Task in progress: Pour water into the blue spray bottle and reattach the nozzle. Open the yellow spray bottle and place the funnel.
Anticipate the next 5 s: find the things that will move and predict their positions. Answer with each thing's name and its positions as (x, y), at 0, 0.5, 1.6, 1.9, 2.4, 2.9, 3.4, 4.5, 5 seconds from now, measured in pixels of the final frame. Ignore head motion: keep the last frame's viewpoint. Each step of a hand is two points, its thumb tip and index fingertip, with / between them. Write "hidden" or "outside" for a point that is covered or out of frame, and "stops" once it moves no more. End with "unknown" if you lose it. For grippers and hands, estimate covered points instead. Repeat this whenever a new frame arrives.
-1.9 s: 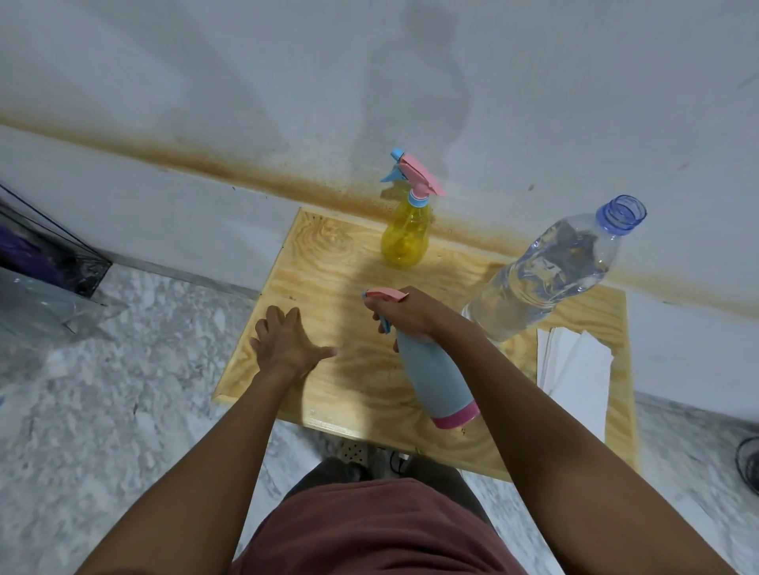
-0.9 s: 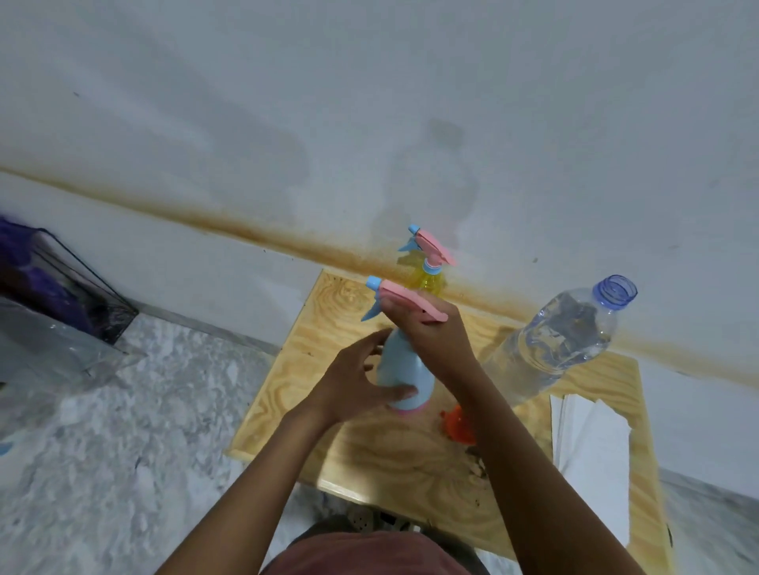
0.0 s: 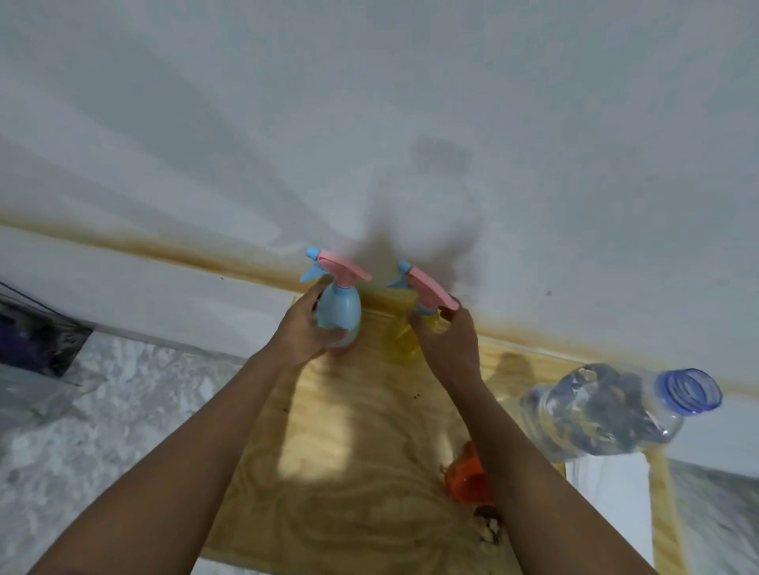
yellow spray bottle body: (410, 337) (415, 350) (450, 544) (454, 540) (450, 511) (445, 485) (412, 469) (391, 463) (393, 465)
pink and blue spray nozzle with tube: (427, 288) (433, 301) (490, 467) (495, 452) (551, 440) (524, 445) (758, 421) (411, 388) (419, 451)
left hand: (346, 333)/(336, 285) (361, 350)/(338, 296) (455, 504)/(446, 429) (469, 506)/(451, 435) (466, 486)/(462, 426) (475, 482)/(443, 394) (436, 485)/(405, 425) (418, 474)/(388, 426) (418, 480)/(388, 429)
right hand: (411, 310)/(435, 294) (416, 320)/(438, 309) (458, 436)/(460, 439) (480, 421)/(485, 379) (466, 414)/(486, 385) (445, 411)/(475, 378) (612, 362)/(629, 337) (414, 390)/(415, 393) (454, 441)/(455, 418)

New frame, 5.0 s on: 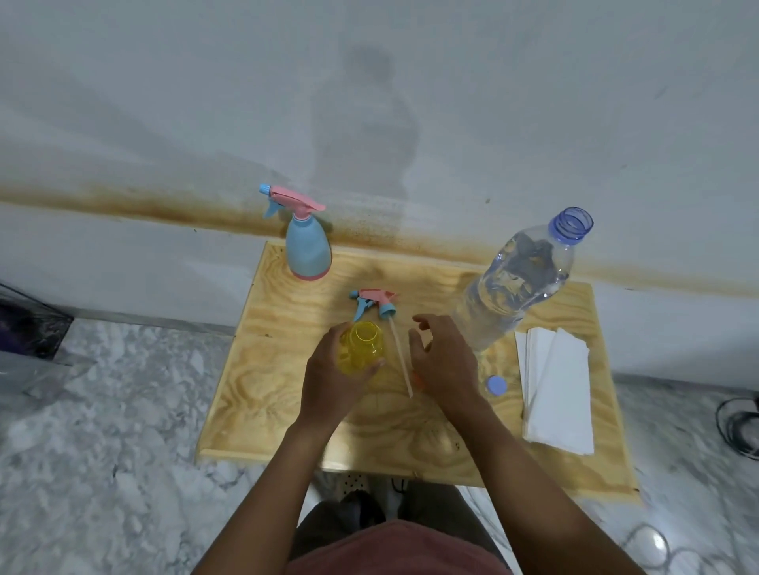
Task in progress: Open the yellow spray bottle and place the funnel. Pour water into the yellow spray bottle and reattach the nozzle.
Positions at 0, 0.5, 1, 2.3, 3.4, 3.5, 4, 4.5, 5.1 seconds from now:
yellow spray bottle body: (361, 351) (362, 356) (364, 354) (378, 364) stops
orange funnel: (417, 378) (434, 381) (434, 364) (369, 323) (394, 324) stops
large clear water bottle: (517, 281) (517, 281) (517, 281) (517, 281) (517, 281) (517, 281) (507, 295) (515, 307) (529, 340)
left hand: (384, 363)/(356, 327) (383, 361)/(354, 325) (385, 359)/(351, 320) (333, 305)/(335, 294) (362, 305)/(360, 292) stops
right hand: (413, 331)/(414, 314) (451, 365)/(441, 349) (449, 331)/(443, 316) (388, 356)/(387, 322) (495, 324)/(546, 303) (495, 308)/(563, 275) (499, 278)/(542, 252) (502, 288)/(557, 253) (547, 311)/(582, 263)

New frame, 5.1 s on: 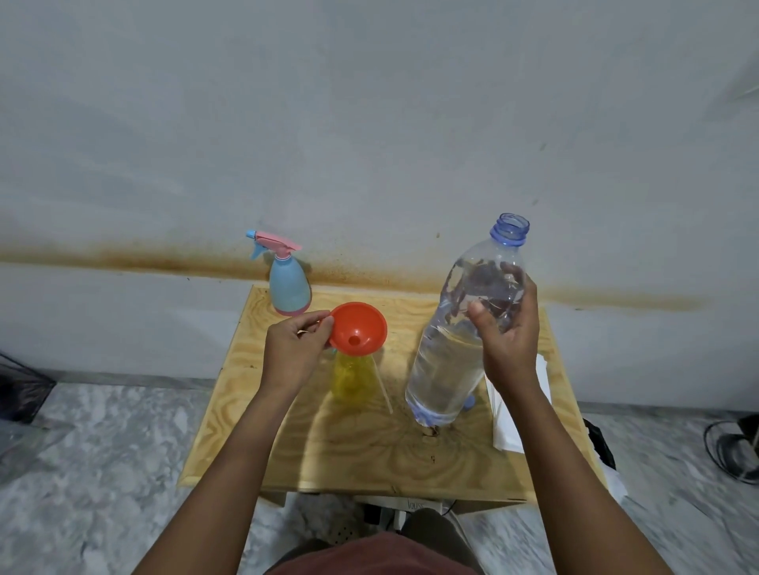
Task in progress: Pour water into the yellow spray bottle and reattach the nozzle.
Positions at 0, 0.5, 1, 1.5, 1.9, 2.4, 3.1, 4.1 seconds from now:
large clear water bottle: (465, 330) (462, 389) (464, 412) (469, 420) (470, 420) (472, 422) (473, 424) (468, 420)
right hand: (472, 302)/(498, 267) (430, 344)/(435, 290) (413, 357)/(408, 316) (409, 363)/(404, 327) (411, 364)/(404, 330) (415, 363)/(404, 332) (416, 363)/(406, 332) (410, 366)/(402, 336)

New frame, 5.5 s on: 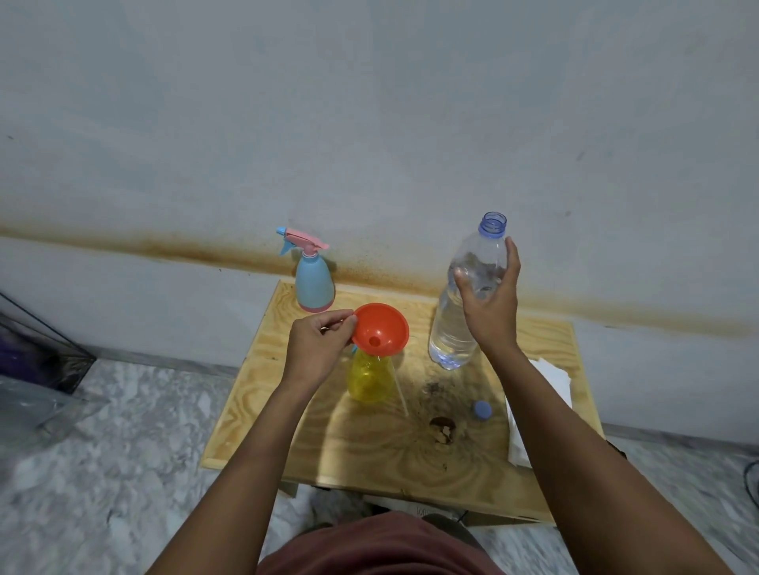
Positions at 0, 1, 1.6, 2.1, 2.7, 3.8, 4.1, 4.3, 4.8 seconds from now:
yellow spray bottle body: (371, 376) (371, 376) (367, 372) (367, 368) (372, 369) (362, 365) (360, 363) (359, 362) (363, 367)
pink and blue spray nozzle with tube: (355, 349) (355, 349) (355, 349) (355, 349) (355, 349) (365, 312) (362, 309) (359, 288) (399, 222)
orange funnel: (379, 330) (376, 331) (381, 336) (409, 338) (427, 377) (418, 383) stops
left hand: (354, 318)/(353, 311) (348, 314)/(348, 307) (385, 366)/(371, 343) (385, 365)/(368, 336) (382, 367)/(369, 341) (378, 379)/(358, 345) (377, 382)/(358, 347) (379, 380)/(361, 345) (380, 377)/(363, 343)
right hand: (457, 271)/(505, 238) (399, 324)/(398, 325) (406, 321)/(400, 320) (429, 328)/(426, 320) (440, 405)/(443, 403) (374, 339)/(389, 332) (375, 338)/(387, 339) (379, 319)/(382, 324) (409, 263)/(415, 246)

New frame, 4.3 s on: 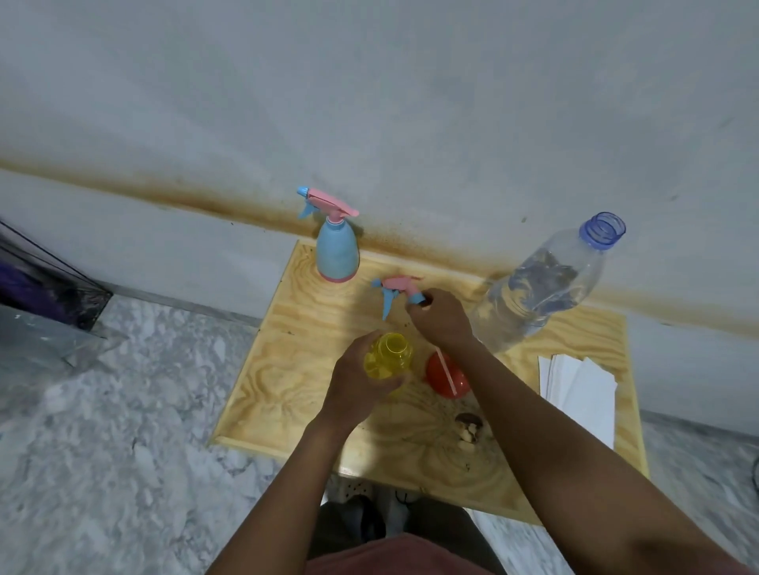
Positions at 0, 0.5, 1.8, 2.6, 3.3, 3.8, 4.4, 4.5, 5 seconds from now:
yellow spray bottle body: (388, 359) (391, 365) (383, 366) (389, 348) (391, 341) (390, 348) (393, 370) (393, 367) (392, 397)
left hand: (407, 377)/(389, 334) (408, 374)/(391, 332) (420, 347)/(391, 293) (423, 316)/(407, 274) (425, 304)/(412, 267) (431, 314)/(411, 269) (432, 335)/(425, 288) (430, 335)/(425, 288) (409, 390)/(410, 336)
right hand: (409, 302)/(413, 307) (466, 259)/(475, 235) (394, 306)/(406, 283) (403, 277)/(413, 261) (410, 257)/(408, 244) (404, 265)/(414, 257) (411, 280)/(403, 265) (410, 282)/(401, 266) (392, 276)/(374, 272)

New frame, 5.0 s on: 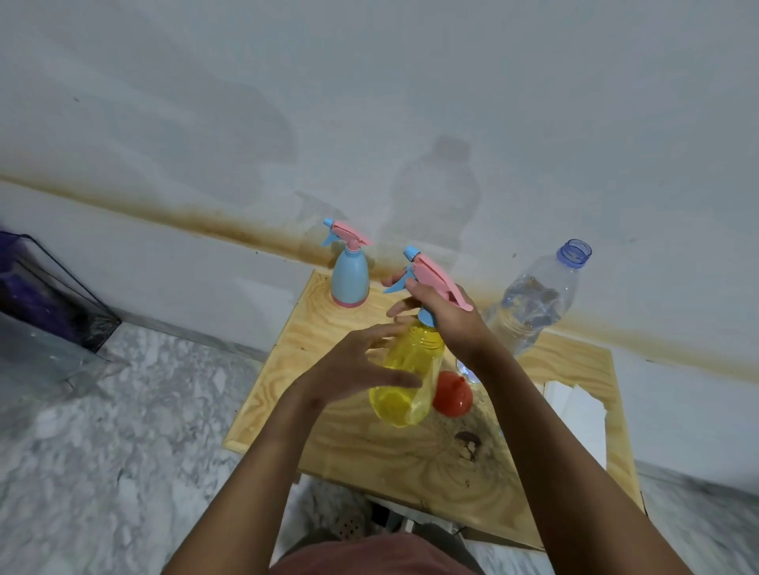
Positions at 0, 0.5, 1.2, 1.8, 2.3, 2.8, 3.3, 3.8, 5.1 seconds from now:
yellow spray bottle body: (407, 377) (448, 434) (440, 430) (442, 417) (425, 366) (404, 306) (397, 275) (399, 271) (462, 295)
pink and blue spray nozzle with tube: (432, 280) (409, 345) (394, 347) (400, 336) (439, 290) (418, 251) (407, 239) (411, 235) (453, 248)
left hand: (419, 382)/(420, 338) (350, 401)/(305, 382) (350, 400)/(307, 380) (352, 399)/(308, 381) (437, 385)/(425, 344) (421, 327)/(392, 290) (413, 301)/(397, 273) (411, 299)/(395, 269) (565, 306)/(532, 262)
right hand: (409, 280)/(393, 279) (388, 346)/(385, 354) (372, 347)/(373, 364) (376, 334)/(380, 344) (413, 289)/(412, 284) (410, 277)/(413, 272) (402, 264)/(405, 261) (405, 260)/(416, 259) (511, 440)/(516, 415)

